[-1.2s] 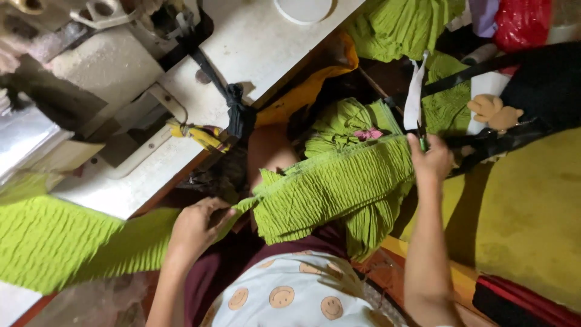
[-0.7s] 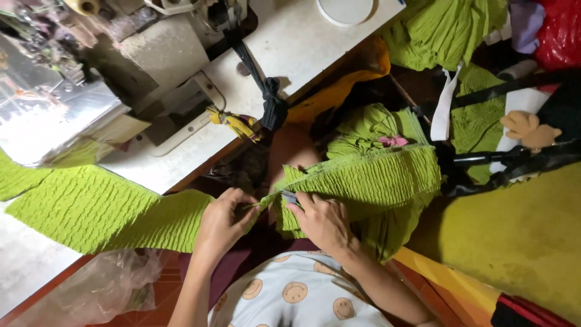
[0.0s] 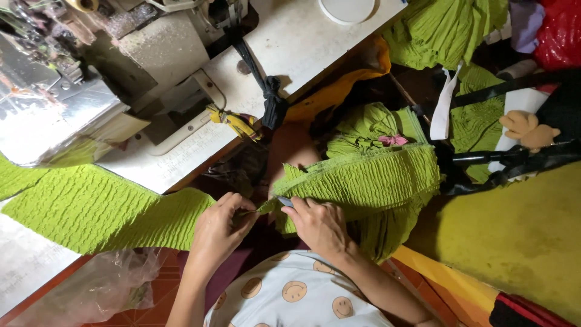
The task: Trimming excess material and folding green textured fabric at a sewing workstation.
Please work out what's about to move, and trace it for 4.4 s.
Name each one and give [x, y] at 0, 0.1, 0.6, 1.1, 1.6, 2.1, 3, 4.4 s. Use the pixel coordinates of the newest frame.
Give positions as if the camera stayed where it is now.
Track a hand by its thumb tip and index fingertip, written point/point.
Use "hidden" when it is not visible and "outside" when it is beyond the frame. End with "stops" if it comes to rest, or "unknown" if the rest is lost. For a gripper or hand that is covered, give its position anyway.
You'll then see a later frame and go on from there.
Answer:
green-handled thread snips: [287, 203] [290, 203] [286, 200] [487, 218] [453, 155] [294, 208] [471, 214] [313, 216]
green crinkled fabric strip: [116, 213] [115, 213] [116, 211] [338, 247] [352, 190] [358, 183] [358, 183] hidden
green crinkled fabric strip: [16, 178] [16, 178] [16, 178] [96, 211] [119, 234] [111, 229] [329, 235] [364, 180]
green crinkled fabric strip: hidden hidden hidden hidden hidden hidden [86, 227] [156, 244]
left hand: [254, 217]/[252, 215] [252, 217]/[249, 215] [249, 223]/[248, 221] [238, 275]/[227, 264] [256, 207]/[248, 215] [261, 202]/[261, 204] [230, 276]/[218, 274] [272, 230]/[263, 244]
right hand: [284, 207]/[292, 202] [288, 209]/[296, 203] [283, 209]/[287, 201] [457, 222]/[469, 209] [441, 150]/[451, 149] [291, 217]/[295, 201] [446, 210]/[452, 211] [298, 242]/[292, 202]

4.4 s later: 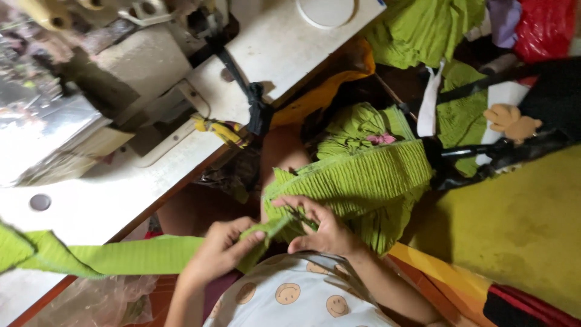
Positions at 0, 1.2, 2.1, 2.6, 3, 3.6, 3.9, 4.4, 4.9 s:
green-handled thread snips: [304, 219] [337, 199] [401, 218] [448, 152] [297, 212] [301, 233] [493, 224] [459, 153] [294, 212]
green crinkled fabric strip: [145, 256] [345, 184] [345, 184] hidden hidden hidden hidden hidden hidden
green crinkled fabric strip: [13, 247] [87, 257] [273, 261] [347, 191] [347, 184] [347, 184] [347, 184] hidden hidden
green crinkled fabric strip: hidden hidden [52, 225] [108, 249] [107, 246] [123, 246] [339, 260] [354, 193] [350, 181]
green crinkled fabric strip: hidden hidden hidden hidden hidden hidden [74, 235] [65, 241] [70, 252]
left hand: [264, 236]/[256, 249] [236, 220]/[238, 224] [233, 294]/[234, 285] [247, 221]/[237, 231] [248, 215]/[249, 219] [278, 248]/[268, 249] [216, 298]/[208, 296] [222, 222]/[223, 231] [239, 213]/[236, 225]
right hand: [290, 246]/[283, 206] [332, 190]/[336, 180] [388, 228]/[391, 220] [435, 151]/[442, 153] [292, 213]/[296, 202] [289, 246]/[285, 236] [474, 229]/[478, 227] [445, 149]/[451, 150] [290, 215]/[290, 201]

